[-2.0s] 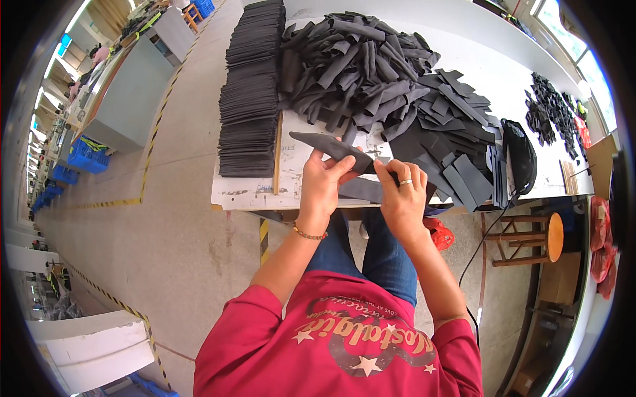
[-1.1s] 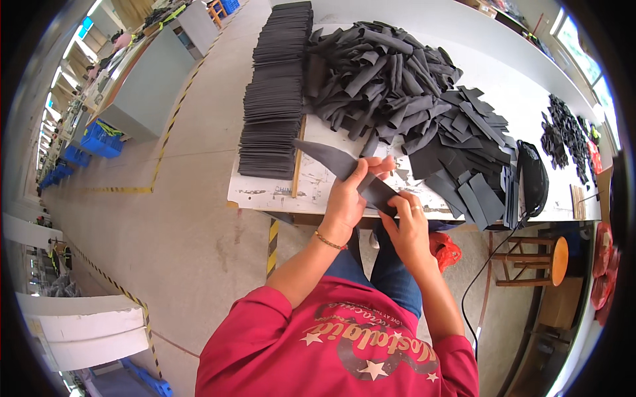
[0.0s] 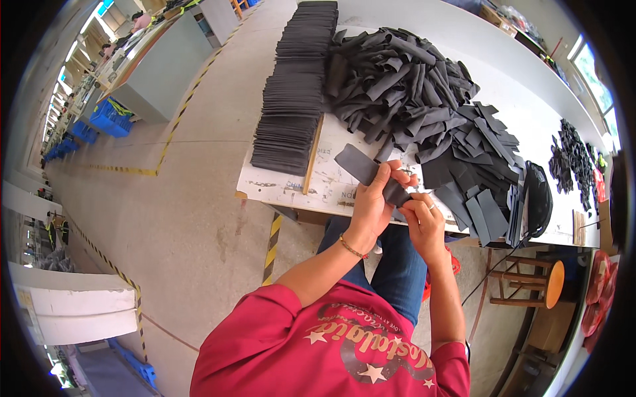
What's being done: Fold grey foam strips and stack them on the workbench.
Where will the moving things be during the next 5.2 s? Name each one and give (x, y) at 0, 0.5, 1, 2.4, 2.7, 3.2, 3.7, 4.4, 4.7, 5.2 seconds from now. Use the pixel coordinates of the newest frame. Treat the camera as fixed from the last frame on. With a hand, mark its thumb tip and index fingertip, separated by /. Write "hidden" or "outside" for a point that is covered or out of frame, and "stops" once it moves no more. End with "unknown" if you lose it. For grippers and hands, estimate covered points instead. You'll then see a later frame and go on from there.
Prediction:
grey fabric sleeve strip: (370, 173) (371, 174) (373, 173) (389, 205) (391, 203) stops
grey fabric sleeve strip: hidden hidden hidden hidden hidden (384, 144) (360, 147) (371, 162) (372, 165) (367, 155)
dark flat insert strip: hidden hidden hidden hidden hidden (483, 211) (465, 191) (413, 189) (428, 193) (427, 184)
left hand: (382, 164)/(397, 164) (381, 164)/(397, 164) (379, 161)/(398, 159) (372, 216)/(375, 184) (377, 216)/(379, 187) (388, 151)/(377, 145) (359, 148)/(361, 150) (375, 157)/(378, 156) (379, 162)/(381, 158) (376, 154)/(376, 146)
right hand: (403, 208)/(407, 206) (401, 208)/(404, 206) (400, 204)/(404, 202) (414, 199)/(424, 188) (405, 224)/(411, 199) (463, 216)/(468, 215) (461, 182)/(465, 174) (418, 203)/(425, 181) (415, 195)/(418, 178) (418, 190)/(418, 170)

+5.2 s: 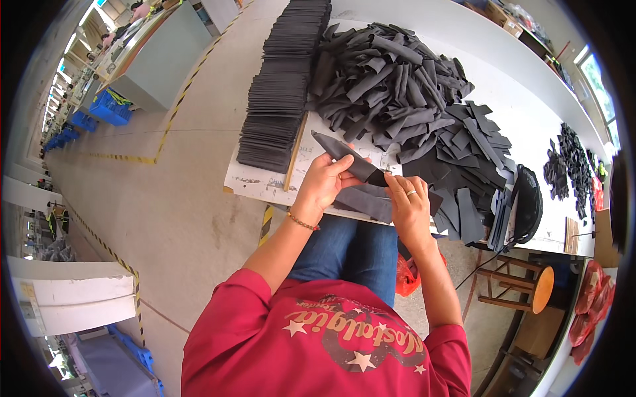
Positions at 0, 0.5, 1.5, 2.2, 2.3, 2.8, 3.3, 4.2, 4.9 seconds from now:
grey fabric sleeve strip: (343, 157) (332, 162) (341, 165) (341, 165) (342, 166) (350, 162) (354, 169) (360, 181) (362, 179)
dark flat insert strip: (399, 188) (369, 188) (378, 189) hidden hidden hidden hidden hidden hidden
left hand: (350, 156)/(353, 148) (360, 159)/(365, 150) (347, 149)/(363, 148) (350, 155)/(366, 150) (350, 155)/(366, 149) (348, 147)/(365, 140) (337, 155)/(343, 152) stops
right hand: (391, 193)/(391, 174) (366, 195)/(378, 170) (375, 203)/(379, 193) (374, 197)/(376, 191) (374, 196)/(378, 191) (383, 177)/(381, 181) (384, 186)/(389, 185) (387, 197)/(391, 193) (385, 185)/(386, 185)

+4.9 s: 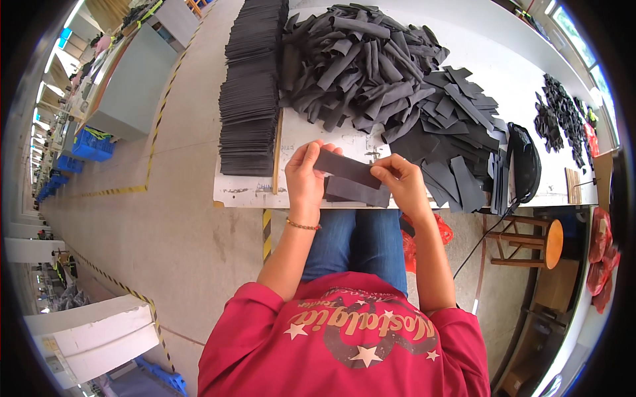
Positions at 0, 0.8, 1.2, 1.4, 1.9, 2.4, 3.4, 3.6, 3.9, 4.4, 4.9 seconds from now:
grey fabric sleeve strip: (348, 169) (356, 193) stops
grey fabric sleeve strip: hidden (327, 108) (332, 129) (326, 134) (323, 144) (355, 168) (320, 157) (322, 157) (327, 157) (330, 157) (334, 158)
dark flat insert strip: hidden hidden hidden hidden hidden hidden (378, 168) (376, 189) (379, 187) (374, 185) (392, 187)
left hand: (316, 144)/(324, 144) (340, 115)/(330, 108) (330, 123)/(332, 124) (324, 132)/(329, 131) (321, 142)/(329, 134) (351, 161)/(358, 167) (321, 153)/(328, 152) (324, 152)/(329, 150) (330, 153)/(334, 151) (333, 152)/(338, 151) (339, 155)/(342, 150)
right hand: (374, 170)/(375, 170) (407, 172)/(412, 167) (451, 183)/(454, 181) (451, 178)/(453, 173) (436, 177)/(438, 171) (384, 153)/(383, 142) (370, 169)/(392, 159) (367, 198)/(384, 187) (374, 203)/(386, 189) (374, 201)/(381, 187) (378, 188)/(381, 177)

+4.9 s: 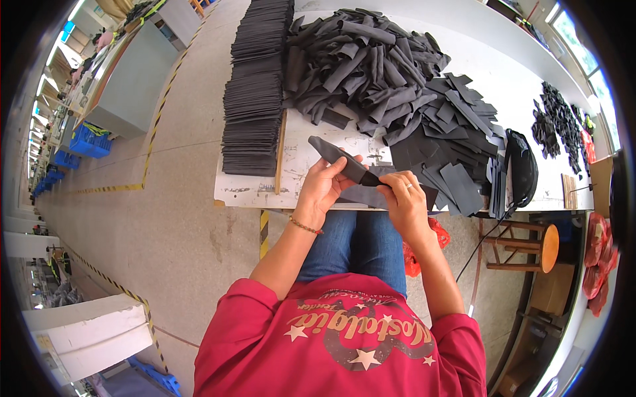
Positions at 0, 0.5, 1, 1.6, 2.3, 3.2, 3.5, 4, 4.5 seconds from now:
grey fabric sleeve strip: (338, 159) (338, 154) (321, 160) (313, 167) (324, 169) (325, 177) stops
dark flat insert strip: (396, 188) (390, 185) (362, 188) (353, 185) (373, 193) (374, 194) hidden hidden hidden
left hand: (343, 156)/(345, 151) (353, 161)/(351, 147) (349, 162)/(363, 161) (338, 165)/(352, 163) (331, 153)/(344, 157) (318, 149)/(331, 157) (329, 159)/(345, 157) stops
right hand: (381, 189)/(384, 178) (372, 187)/(379, 175) (361, 201)/(366, 184) (357, 195)/(359, 189) (367, 209)/(371, 206) (364, 216)/(370, 212) (364, 205)/(370, 202) (361, 203)/(367, 199) (360, 201)/(365, 197)

